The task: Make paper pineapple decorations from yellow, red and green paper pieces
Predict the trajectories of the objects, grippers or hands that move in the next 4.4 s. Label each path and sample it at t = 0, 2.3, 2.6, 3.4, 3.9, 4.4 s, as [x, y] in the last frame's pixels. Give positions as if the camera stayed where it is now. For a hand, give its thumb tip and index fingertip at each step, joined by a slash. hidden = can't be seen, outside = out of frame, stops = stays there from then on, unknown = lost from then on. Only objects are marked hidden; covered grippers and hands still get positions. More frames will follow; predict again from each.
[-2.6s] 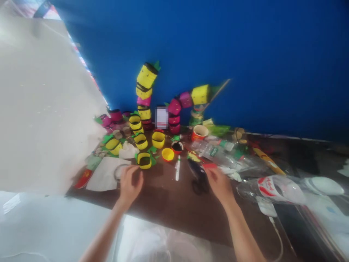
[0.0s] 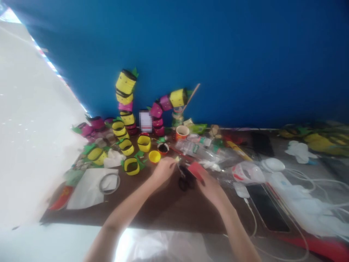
red paper pack in clear sleeve: hidden [182, 171] [184, 171] [183, 176] [183, 176] [185, 180]
left hand: [174, 163]/[179, 165] [177, 172]/[180, 161] [180, 174]/[184, 164] [171, 177]/[185, 172] stops

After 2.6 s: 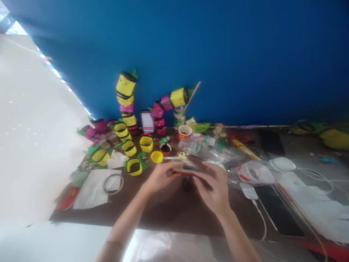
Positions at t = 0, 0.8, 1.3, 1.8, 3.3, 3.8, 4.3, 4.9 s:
red paper pack in clear sleeve: [185, 172] [184, 175] [183, 175] [183, 178] [177, 179] [175, 179] [175, 178] [178, 185]
left hand: [182, 175]/[186, 165] [173, 178]/[187, 173] [171, 178]/[185, 173] [171, 178]/[186, 174] [172, 185]/[179, 184] [167, 182]/[177, 186] [171, 180]/[176, 177] [172, 186]/[168, 154]
right hand: [198, 177]/[196, 173] [189, 178]/[190, 174] [190, 180]/[186, 177] [191, 180]/[186, 184] [186, 180]/[181, 186] [188, 181]/[177, 186] [181, 179]/[172, 181] [181, 177]/[181, 181]

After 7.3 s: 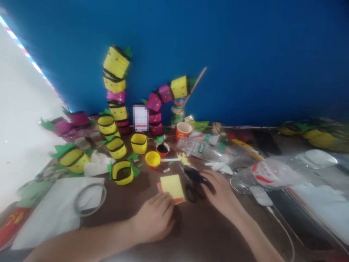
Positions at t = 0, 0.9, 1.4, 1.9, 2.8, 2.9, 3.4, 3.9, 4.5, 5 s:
black and clear pen: hidden [193, 182] [180, 194] [186, 181] [188, 183] [189, 182] [190, 176] [190, 181] stops
left hand: [173, 219]/[175, 202] [168, 211]/[173, 201] [167, 200]/[169, 195] [170, 210]/[171, 192] [169, 211]/[172, 202] [169, 211]/[173, 202] [169, 210]/[170, 200] [168, 210]/[172, 203] [169, 211]/[170, 199] [169, 211]/[170, 200]
right hand: [202, 184]/[197, 178] [201, 182]/[194, 178] [172, 186]/[169, 187] [169, 176]/[170, 180] [167, 176]/[173, 185] [166, 176]/[174, 186] [178, 166]/[180, 177] [168, 177]/[175, 186] stops

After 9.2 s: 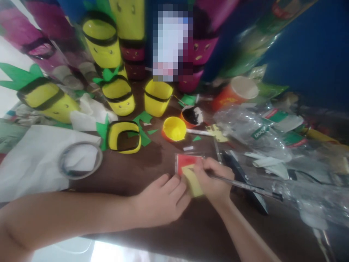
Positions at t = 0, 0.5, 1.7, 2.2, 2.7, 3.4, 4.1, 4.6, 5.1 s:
right hand: [197, 160]/[205, 178] [198, 161]/[206, 179] [198, 158]/[205, 176] [198, 160]/[206, 178] [198, 160]/[206, 178] [192, 162]/[198, 175] [194, 162]/[201, 178] [198, 162]/[206, 175] [195, 162]/[202, 178]

